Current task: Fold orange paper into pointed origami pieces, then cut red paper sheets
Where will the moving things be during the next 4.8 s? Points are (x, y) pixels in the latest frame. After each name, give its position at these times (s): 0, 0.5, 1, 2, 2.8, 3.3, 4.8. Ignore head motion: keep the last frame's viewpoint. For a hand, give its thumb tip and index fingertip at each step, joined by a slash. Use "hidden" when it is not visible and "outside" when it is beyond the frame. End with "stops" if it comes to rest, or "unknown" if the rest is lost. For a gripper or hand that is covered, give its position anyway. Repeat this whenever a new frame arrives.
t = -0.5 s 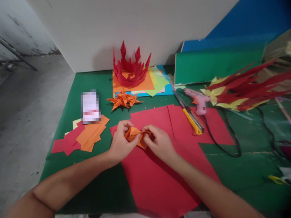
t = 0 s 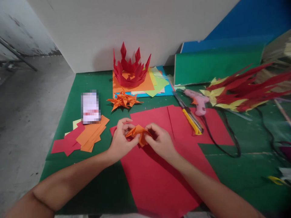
folded orange origami paper: (139, 134) (139, 136) (143, 135) (138, 129) (134, 129) (135, 129) (141, 139)
left hand: (139, 135)/(132, 122) (138, 135)/(132, 124) (140, 135)/(138, 127) (134, 129)/(139, 130) (135, 129)/(138, 126) (136, 130)/(138, 127) (137, 140)/(138, 132)
right hand: (146, 135)/(147, 135) (145, 133)/(145, 135) (148, 131)/(145, 132) (147, 130)/(146, 129) (144, 136)/(141, 138) (144, 137)/(141, 140) (145, 136)/(142, 130)

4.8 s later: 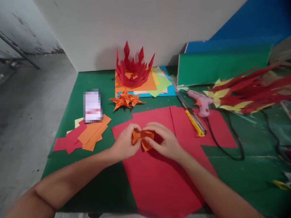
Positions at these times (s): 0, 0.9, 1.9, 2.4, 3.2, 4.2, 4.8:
left hand: (138, 140)/(140, 132) (141, 135)/(137, 124) (140, 136)/(138, 127) (140, 137)/(138, 127) (141, 137)/(136, 128) (140, 138)/(136, 130) (143, 139)/(141, 131)
right hand: (147, 136)/(144, 130) (151, 136)/(145, 137) (147, 136)/(147, 137) (146, 136)/(146, 137) (146, 137)/(149, 136) (149, 135)/(152, 130) (149, 132)/(148, 130)

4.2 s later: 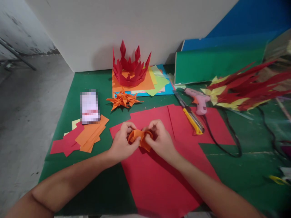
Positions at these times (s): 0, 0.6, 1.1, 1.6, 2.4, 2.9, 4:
left hand: (139, 138)/(135, 130) (141, 139)/(139, 131) (140, 136)/(135, 130) (137, 133)/(137, 125) (138, 130)/(142, 131) (141, 129)/(140, 131) (142, 131)/(137, 135)
right hand: (147, 135)/(150, 129) (148, 132)/(147, 129) (146, 133)/(143, 124) (144, 131)/(142, 130) (142, 131)/(145, 136) (142, 133)/(146, 138) (145, 130)/(147, 134)

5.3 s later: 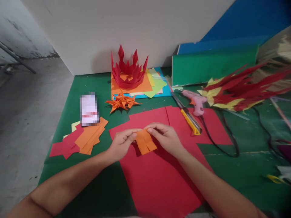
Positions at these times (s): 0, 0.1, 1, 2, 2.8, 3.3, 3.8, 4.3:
folded orange origami paper: (145, 141) (146, 141) (147, 139) (145, 143) (141, 133) (139, 133) (138, 132) (139, 136)
left hand: (137, 132)/(143, 132) (140, 135)/(143, 134) (139, 133)/(139, 127) (141, 139)/(139, 135) (135, 132)/(139, 131) (134, 131)/(138, 126) (134, 130)/(136, 126) (136, 133)/(141, 130)
right hand: (148, 127)/(146, 131) (148, 128)/(146, 132) (150, 126)/(150, 124) (145, 134)/(145, 127) (142, 139)/(144, 132) (144, 137)/(141, 132) (147, 137)/(139, 132) (144, 134)/(144, 134)

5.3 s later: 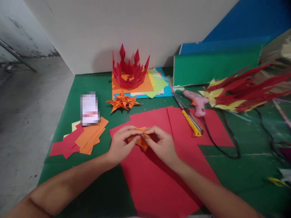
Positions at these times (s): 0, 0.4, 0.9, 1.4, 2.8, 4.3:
folded orange origami paper: (140, 138) (139, 138) (139, 138) (140, 138) (135, 129) (134, 129)
left hand: (138, 135)/(143, 134) (136, 137)/(138, 132) (138, 139)/(136, 130) (138, 139)/(137, 130) (135, 130)/(136, 125) (134, 130)/(135, 124)
right hand: (143, 134)/(145, 136) (143, 135)/(145, 136) (142, 139)/(146, 129) (146, 138)/(148, 129) (145, 134)/(144, 134) (143, 141)/(139, 143)

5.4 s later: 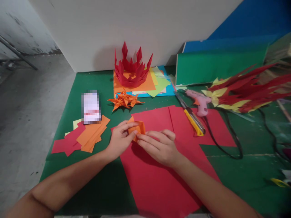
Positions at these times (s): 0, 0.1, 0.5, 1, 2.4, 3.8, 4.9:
folded orange origami paper: (136, 128) (137, 129) (138, 132) (136, 129) (142, 135) stops
left hand: (137, 131)/(139, 125) (138, 132)/(139, 125) (138, 133)/(141, 126) (136, 130)/(139, 125) (139, 132)/(139, 129) (128, 135)/(138, 137) (131, 150)/(137, 144)
right hand: (144, 141)/(139, 143) (144, 138)/(140, 142) (144, 139)/(142, 143) (144, 142)/(140, 146) (149, 130)/(151, 137) (151, 132)/(144, 135) (151, 130)/(148, 129)

